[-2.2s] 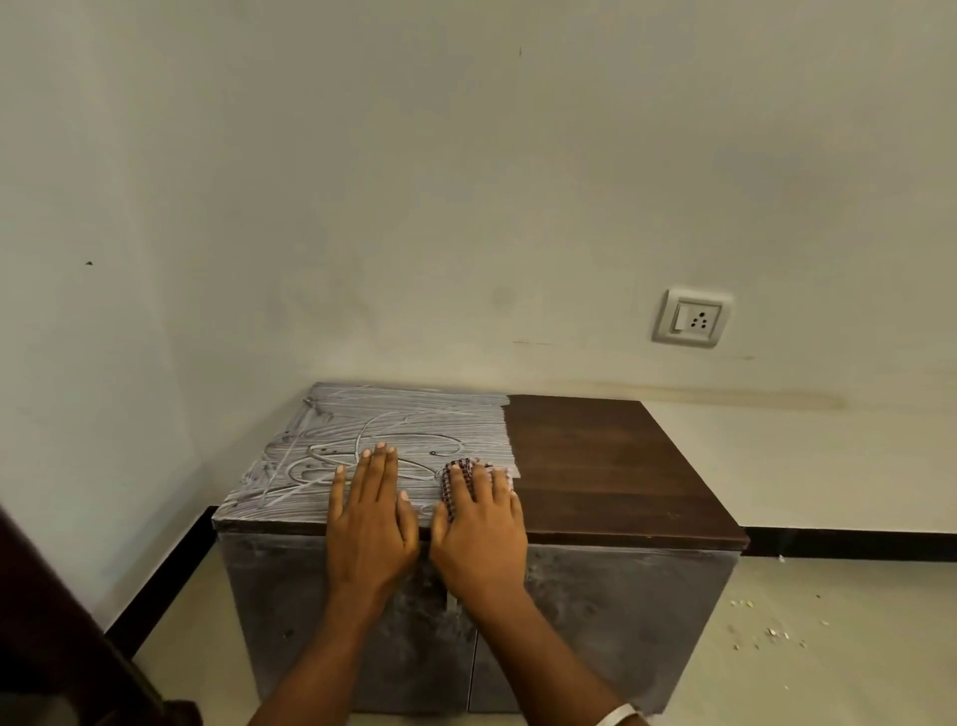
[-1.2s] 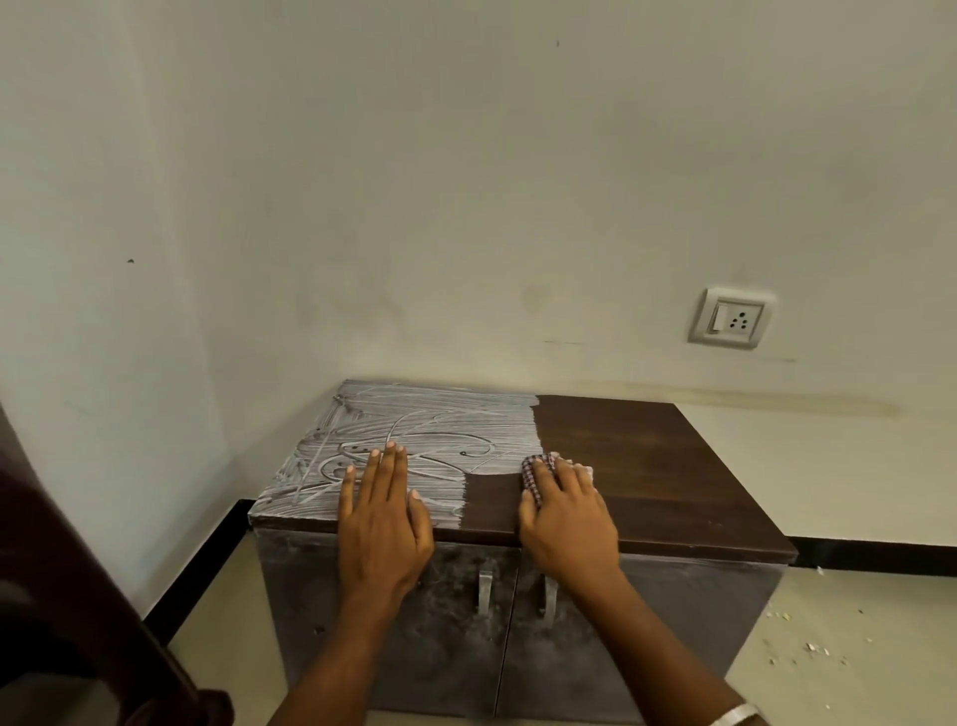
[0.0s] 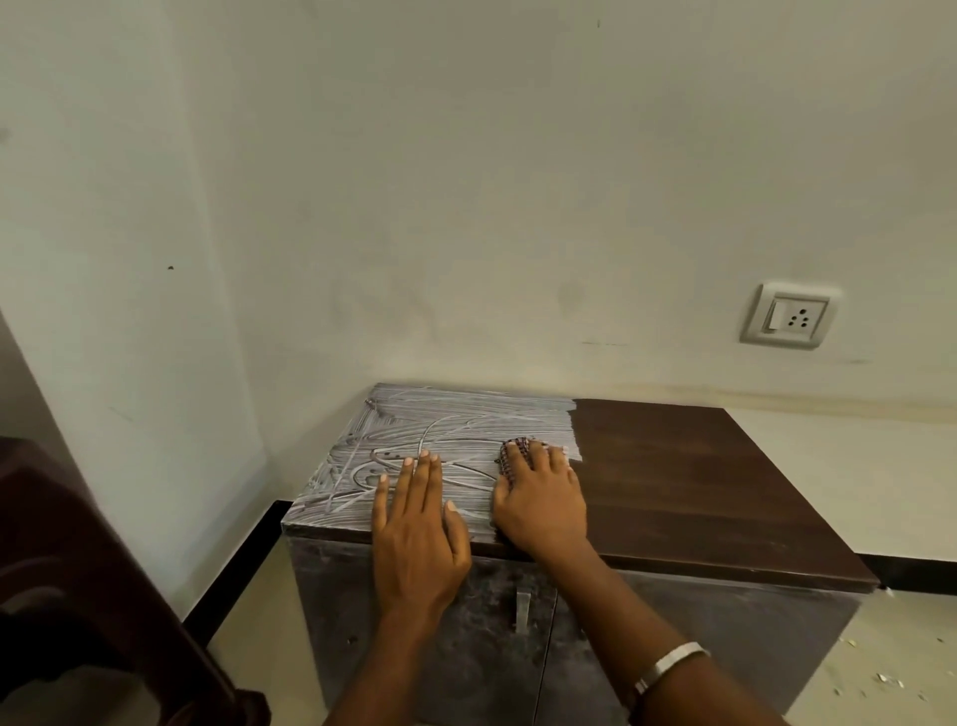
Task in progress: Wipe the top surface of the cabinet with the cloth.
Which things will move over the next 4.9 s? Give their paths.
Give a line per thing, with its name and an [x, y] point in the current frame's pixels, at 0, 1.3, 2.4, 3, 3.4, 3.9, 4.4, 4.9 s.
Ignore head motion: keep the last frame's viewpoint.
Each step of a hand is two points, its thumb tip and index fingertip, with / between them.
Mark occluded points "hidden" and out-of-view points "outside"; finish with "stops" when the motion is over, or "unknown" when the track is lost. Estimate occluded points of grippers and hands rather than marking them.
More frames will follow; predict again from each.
checkered cloth: [528, 452] [571, 426] [534, 410] [531, 401] [588, 399] [537, 395] [530, 395] [570, 394]
right hand: [499, 472]/[512, 436] [545, 445]/[555, 417] [514, 427]/[520, 403] [510, 417]/[514, 398] [576, 411]/[582, 392] [527, 406]/[531, 387] [523, 407]/[527, 385] [560, 404]/[572, 383]

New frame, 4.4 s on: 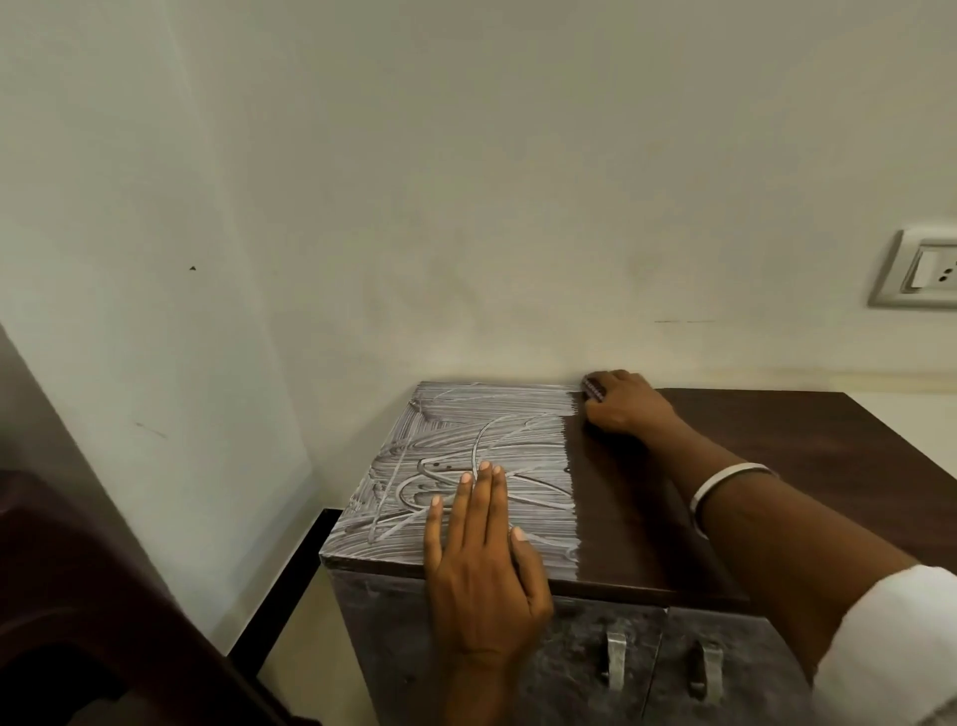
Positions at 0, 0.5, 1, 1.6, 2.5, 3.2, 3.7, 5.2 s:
checkered cloth: [598, 388] [646, 384] [555, 385] [582, 385] [594, 401] [609, 421] [523, 450] [468, 494]
left hand: [520, 528]/[502, 473] [508, 529]/[500, 473] [440, 485]/[425, 435] [436, 485]/[421, 436] [439, 488]/[422, 439] [439, 489]/[420, 441] [439, 492]/[417, 443] [356, 517]/[340, 481]
right hand: [592, 402]/[593, 377] [636, 397]/[647, 371] [543, 396]/[549, 381] [571, 392]/[579, 373] [568, 412]/[583, 392] [581, 433]/[594, 406] [495, 472]/[506, 431] [428, 525]/[454, 468]

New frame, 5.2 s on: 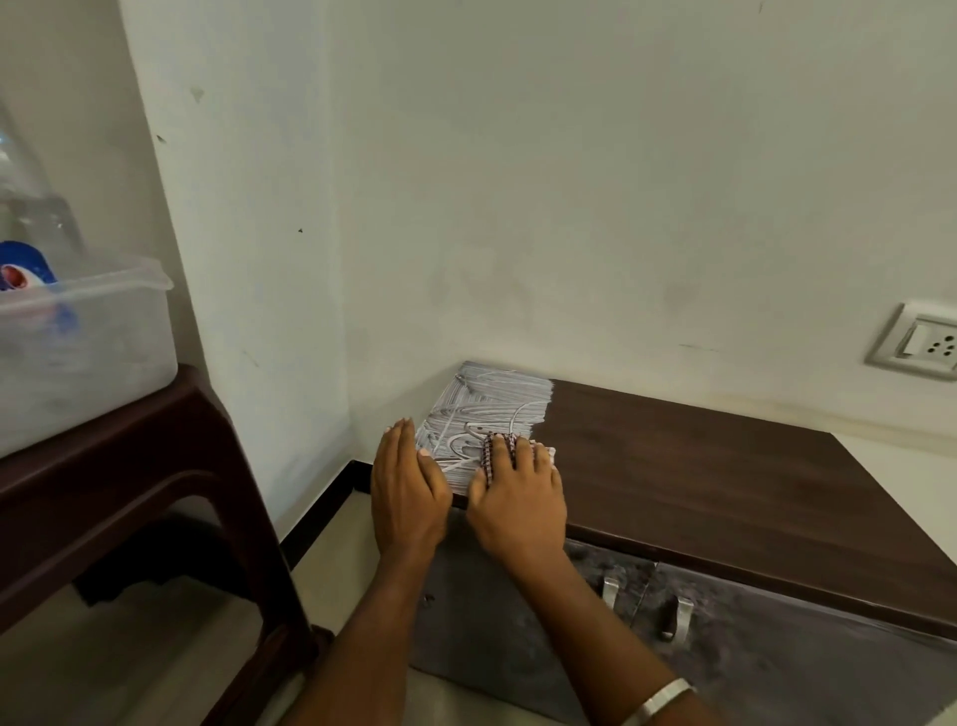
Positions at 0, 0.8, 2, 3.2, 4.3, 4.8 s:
checkered cloth: [511, 451] [458, 439] [554, 441] [492, 411] [563, 405] [538, 392]
left hand: [421, 451]/[406, 424] [389, 447]/[371, 421] [396, 445]/[384, 418] [418, 433]/[403, 406] stops
right hand: [478, 467]/[501, 429] [414, 445]/[450, 419] [524, 456]/[544, 426] [469, 424]/[488, 399] [540, 417]/[555, 397] [519, 404]/[529, 387]

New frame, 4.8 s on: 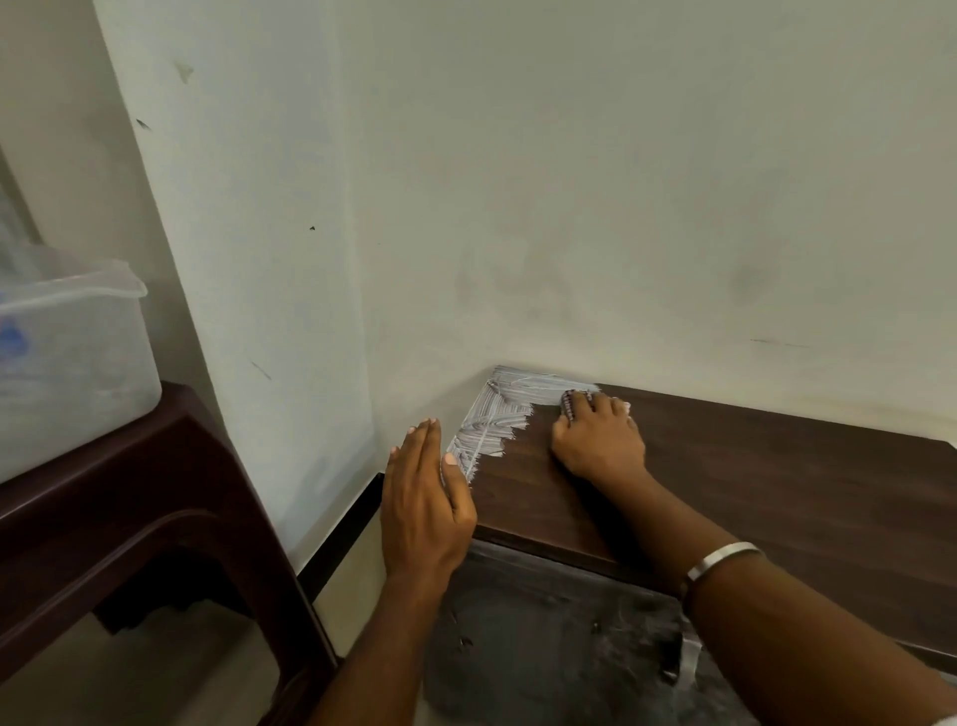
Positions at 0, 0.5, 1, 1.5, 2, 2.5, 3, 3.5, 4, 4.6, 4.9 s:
checkered cloth: [585, 401] [553, 393] [619, 392] [563, 380] [538, 371] [595, 375] [518, 366] [501, 363] [533, 365] [523, 365] [481, 363]
right hand: [563, 415]/[573, 395] [530, 409]/[543, 388] [597, 403]/[610, 388] [547, 391]/[556, 380] [516, 388]/[535, 373] [573, 389]/[591, 378] [499, 382]/[512, 369] [479, 381]/[493, 365] [513, 381]/[531, 366] [506, 380]/[525, 358] [465, 380]/[477, 363]

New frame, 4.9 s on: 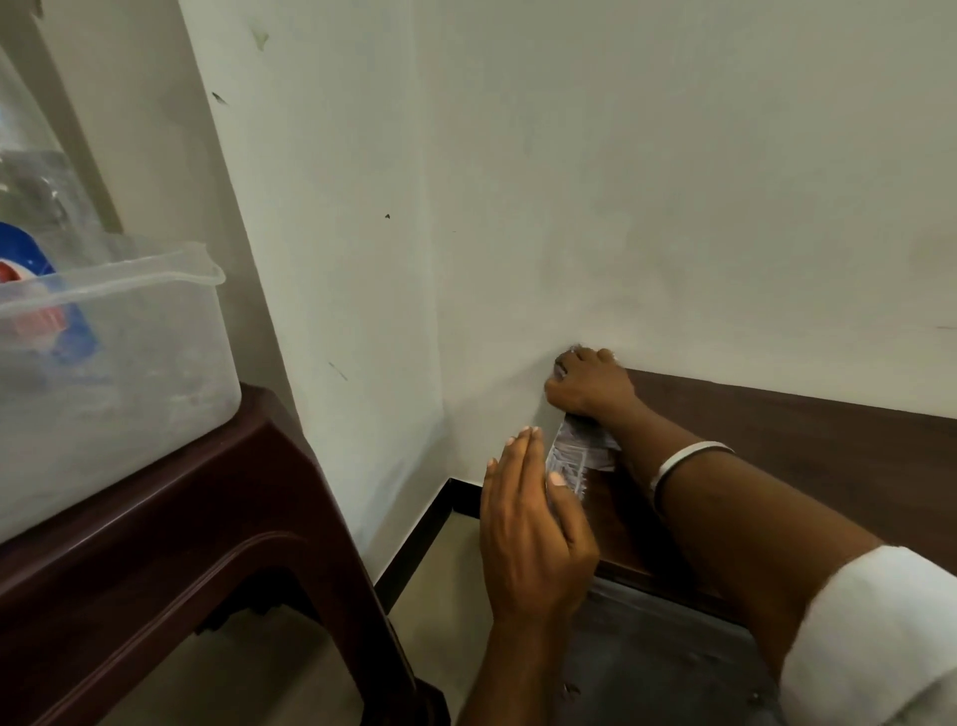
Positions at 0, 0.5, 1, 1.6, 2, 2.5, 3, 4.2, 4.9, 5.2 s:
checkered cloth: [570, 361] [644, 367] [649, 381] [578, 397] [654, 406] [602, 420] [598, 448] [689, 505] outside outside
left hand: [550, 469]/[533, 425] [552, 473]/[534, 429] [550, 474]/[530, 427] [549, 473]/[528, 427] [548, 475]/[526, 428] [544, 471]/[520, 425] [510, 483]/[547, 468] [518, 519]/[558, 520] [555, 503]/[536, 469] [578, 515]/[541, 480]
right hand: [553, 380]/[564, 361] [620, 383]/[636, 366] [624, 395]/[638, 370] [547, 417]/[560, 385] [615, 425]/[638, 390] [568, 442]/[584, 399] [549, 473]/[573, 420] [651, 540]/[658, 469] outside outside

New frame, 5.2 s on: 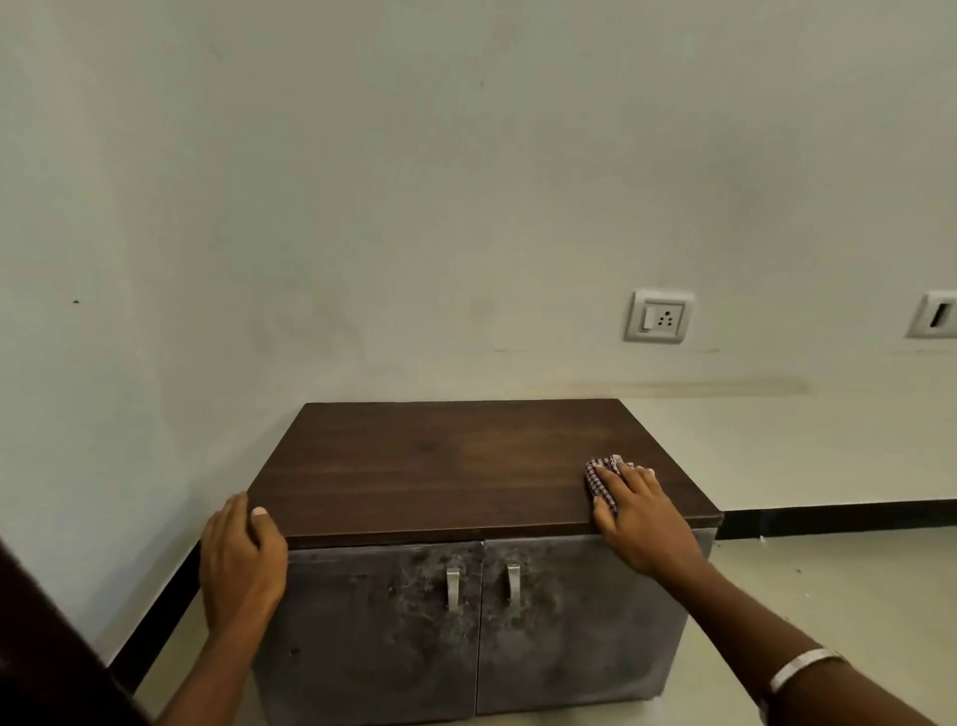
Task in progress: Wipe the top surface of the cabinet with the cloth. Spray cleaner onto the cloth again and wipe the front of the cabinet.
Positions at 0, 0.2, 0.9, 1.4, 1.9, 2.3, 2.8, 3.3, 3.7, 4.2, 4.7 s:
checkered cloth: [610, 476] [638, 477] [685, 477] [670, 480] [497, 495] [320, 517] [30, 542] outside hidden outside outside
left hand: [257, 511]/[240, 498] [257, 516]/[235, 505] [275, 523]/[236, 512] [311, 547]/[272, 531] [293, 564]/[257, 540] [303, 561]/[305, 547] outside outside unknown
right hand: [595, 496]/[599, 459] [622, 492]/[627, 456] [675, 493]/[679, 459] [647, 494]/[649, 461] [472, 562]/[481, 469] [314, 547]/[327, 498] [39, 477]/[58, 459] outside outside outside outside

